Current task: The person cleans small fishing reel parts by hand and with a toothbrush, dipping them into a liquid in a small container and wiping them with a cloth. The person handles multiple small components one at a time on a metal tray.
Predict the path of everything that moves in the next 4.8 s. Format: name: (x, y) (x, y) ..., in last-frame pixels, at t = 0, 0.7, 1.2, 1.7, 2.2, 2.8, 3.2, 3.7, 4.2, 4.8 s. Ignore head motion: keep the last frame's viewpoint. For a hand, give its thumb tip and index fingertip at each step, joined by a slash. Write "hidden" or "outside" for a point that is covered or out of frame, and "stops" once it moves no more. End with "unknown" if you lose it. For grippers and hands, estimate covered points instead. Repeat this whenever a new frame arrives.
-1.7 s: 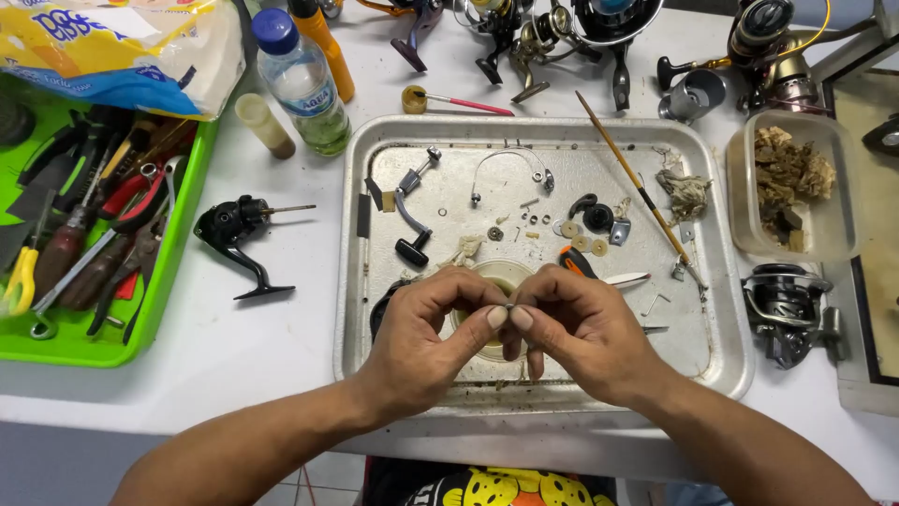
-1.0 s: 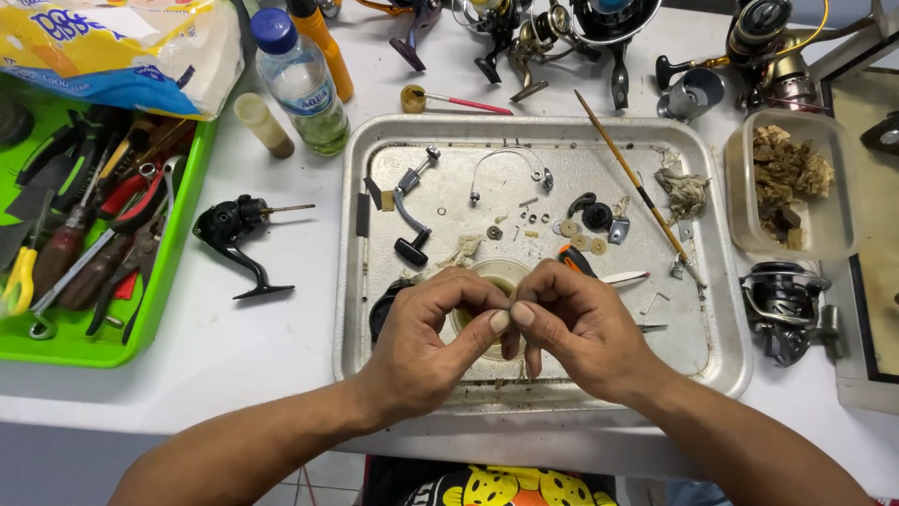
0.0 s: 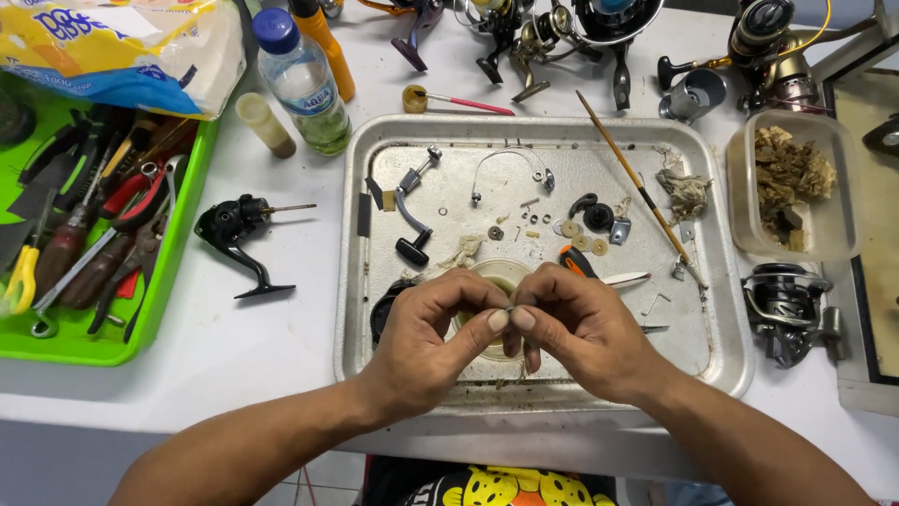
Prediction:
small metal bearing: (510, 309) (508, 309) (509, 309) (507, 309) (506, 312) (507, 312) (508, 314) (509, 316) (512, 322) (508, 331)
right hand: (516, 319)/(517, 325) (515, 320)/(514, 326) (512, 315)/(514, 325) (513, 318)/(513, 328) (514, 323)/(517, 327) (514, 324)/(517, 331) (512, 321)/(518, 331) (551, 294)/(546, 305) (520, 326)/(528, 335) (516, 335)/(523, 330)

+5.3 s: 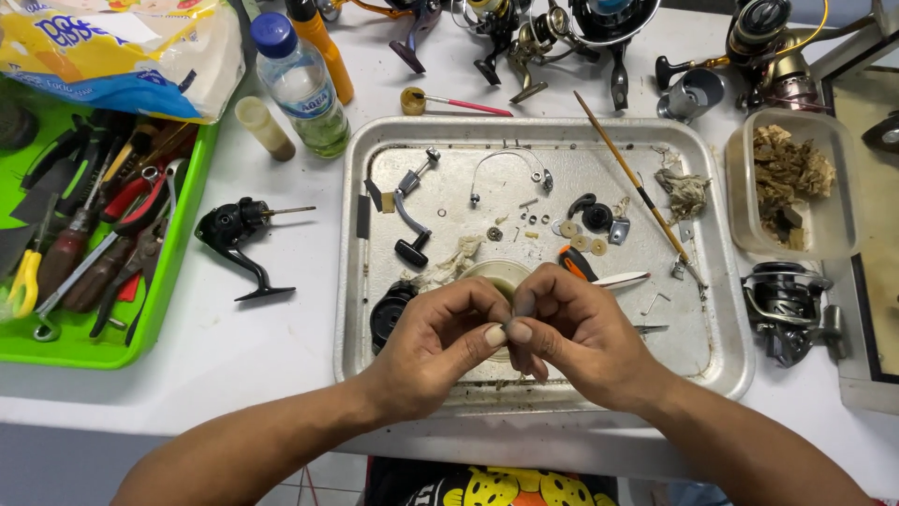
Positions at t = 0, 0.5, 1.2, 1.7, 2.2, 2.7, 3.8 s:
small metal bearing: (506, 329) (511, 328) (511, 339) (515, 360) (512, 369) stops
left hand: (506, 334)/(509, 337) (504, 331)/(510, 331) (507, 339)/(505, 344) (513, 355)/(505, 363) (502, 366)/(493, 368) (505, 374)/(490, 375) (507, 369)/(490, 377)
right hand: (513, 330)/(521, 326) (530, 319)/(537, 314) (505, 364)/(513, 334) (514, 380)/(532, 360) (509, 381)/(527, 364) (512, 394)/(527, 369) (517, 383)/(529, 367)

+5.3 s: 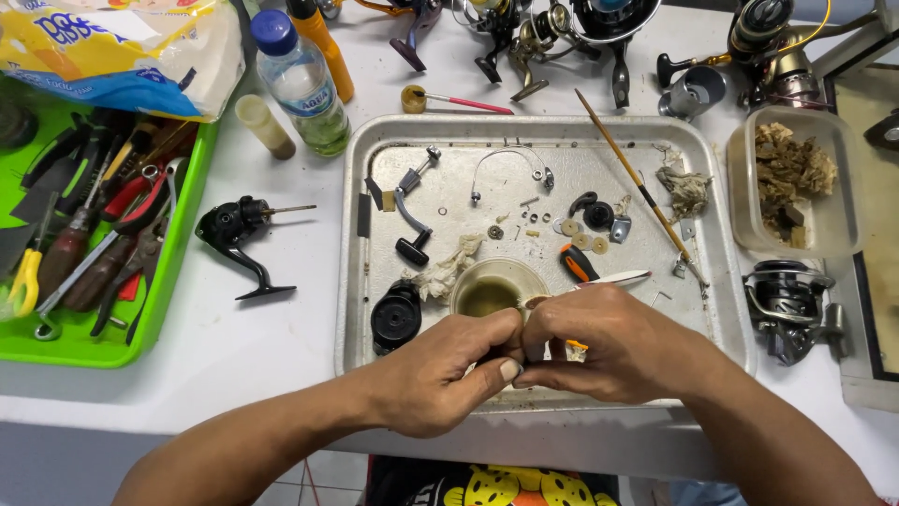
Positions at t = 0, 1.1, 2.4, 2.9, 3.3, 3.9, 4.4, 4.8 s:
small metal bearing: (520, 368) (518, 361) (518, 362) (517, 358) (517, 353) (503, 322) (514, 351) (516, 348)
left hand: (514, 366)/(503, 370) (512, 358)/(497, 365) (514, 357)/(502, 366) (513, 351)/(498, 361) (514, 348)/(498, 358) (496, 323)/(493, 332) (513, 352)/(500, 361) (513, 345)/(499, 356)
right hand: (515, 386)/(530, 363) (520, 377)/(524, 349) (519, 379)/(523, 354) (519, 376)/(522, 345) (514, 374)/(522, 344) (534, 330)/(532, 310) (522, 355)/(524, 338) (515, 366)/(529, 346)

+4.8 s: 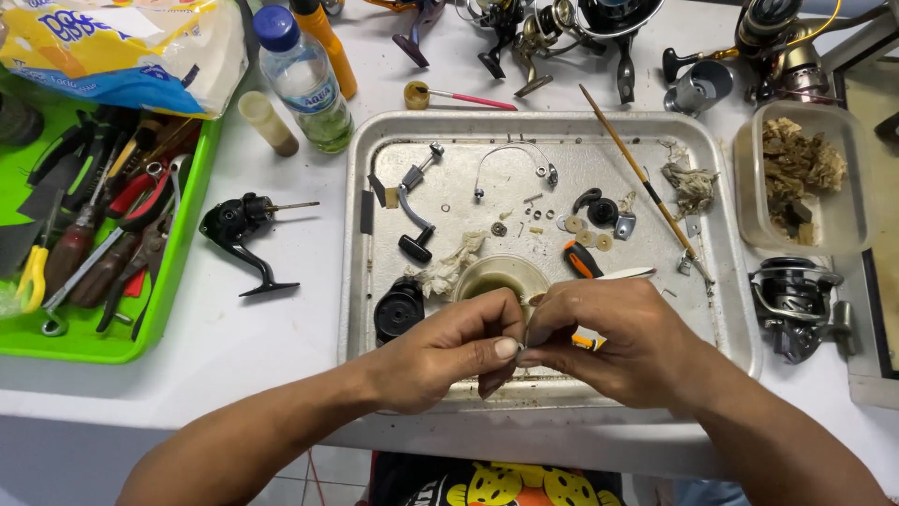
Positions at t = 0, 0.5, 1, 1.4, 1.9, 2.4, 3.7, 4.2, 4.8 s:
small metal bearing: (520, 347) (495, 329) (444, 272) hidden hidden hidden hidden hidden hidden
crumpled off-white wiping cloth: (452, 263) (452, 263) (452, 263) hidden hidden hidden (492, 198) (561, 199) (574, 197)
left hand: (517, 344)/(503, 355) (489, 332)/(493, 341) (437, 272)/(434, 281) (479, 282)/(472, 282) (494, 300)/(474, 300) (514, 299)/(469, 313) (471, 215)/(468, 213) (547, 188)/(550, 186) (572, 207)/(554, 164)
right hand: (519, 365)/(533, 345) (561, 304)/(557, 285) (613, 302)/(602, 295) (625, 331)/(608, 301) (621, 339)/(603, 301) (632, 356)/(609, 302) (518, 207)/(506, 191) (562, 209)/(563, 152) (587, 174)/(576, 172)

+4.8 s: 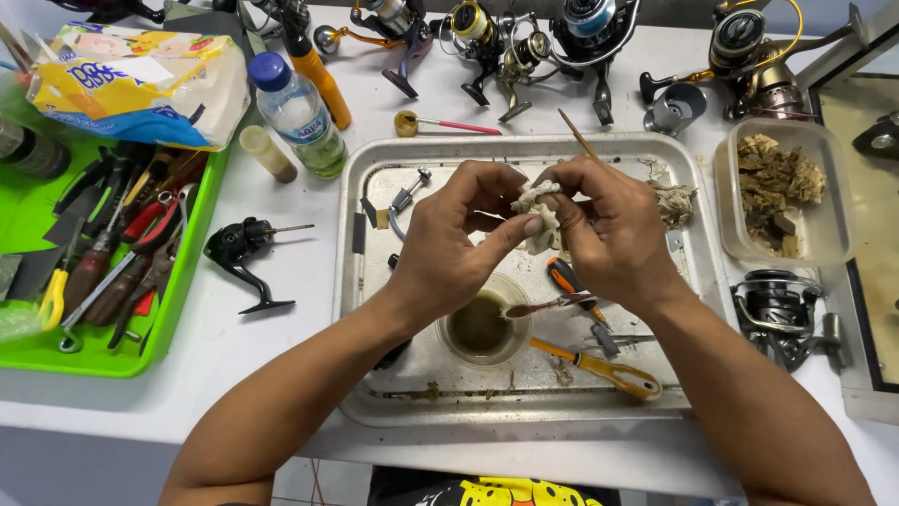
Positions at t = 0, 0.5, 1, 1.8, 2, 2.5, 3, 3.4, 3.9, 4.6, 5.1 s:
small metal bearing: hidden hidden hidden hidden hidden (524, 207) hidden hidden hidden (540, 237) (540, 237)
crumpled off-white wiping cloth: (537, 212) (521, 204) (525, 212) (521, 208) (516, 224) (507, 225) (454, 184) (397, 206) (379, 220) (383, 220) (365, 213)
left hand: (536, 221)/(520, 182) (518, 205)/(510, 169) (518, 214)/(514, 187) (509, 207)/(510, 206) (512, 214)/(514, 215) (517, 221)/(522, 213) (455, 166)/(447, 167) (417, 175)/(383, 182) (402, 218)/(399, 211) (423, 226)/(406, 203) (404, 216)/(391, 204)
right hand: (555, 190)/(546, 188) (536, 191)/(537, 183) (533, 197)/(527, 193) (540, 194)/(542, 179) (528, 206)/(515, 192) (529, 196)/(523, 191) (543, 213)/(552, 209) (541, 224)/(552, 212) (576, 309)/(572, 282) (605, 297)/(603, 280) (631, 348)/(631, 327)

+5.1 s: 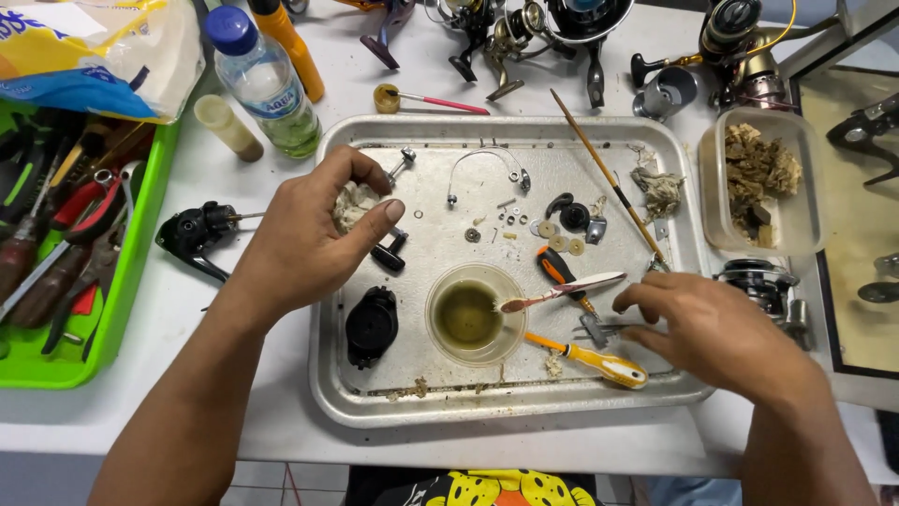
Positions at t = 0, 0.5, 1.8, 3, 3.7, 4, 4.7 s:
crumpled off-white wiping cloth: (355, 207) (361, 209) (357, 214) (378, 242) (379, 244) (403, 262) (427, 286)
metal tweezers: (608, 330) (625, 345) hidden hidden hidden (498, 303) (530, 311)
left hand: (398, 208)/(382, 195) (404, 212)/(387, 204) (398, 213)/(378, 208) (424, 252)/(407, 239) (425, 253)/(408, 242) (446, 286)/(443, 267) (466, 309)/(473, 294)
right hand: (622, 340)/(621, 319) (639, 352)/(650, 348) (475, 295)/(487, 297) (482, 293)/(489, 294) (490, 288)/(484, 302) (487, 304)/(501, 294) (521, 319)/(536, 301)

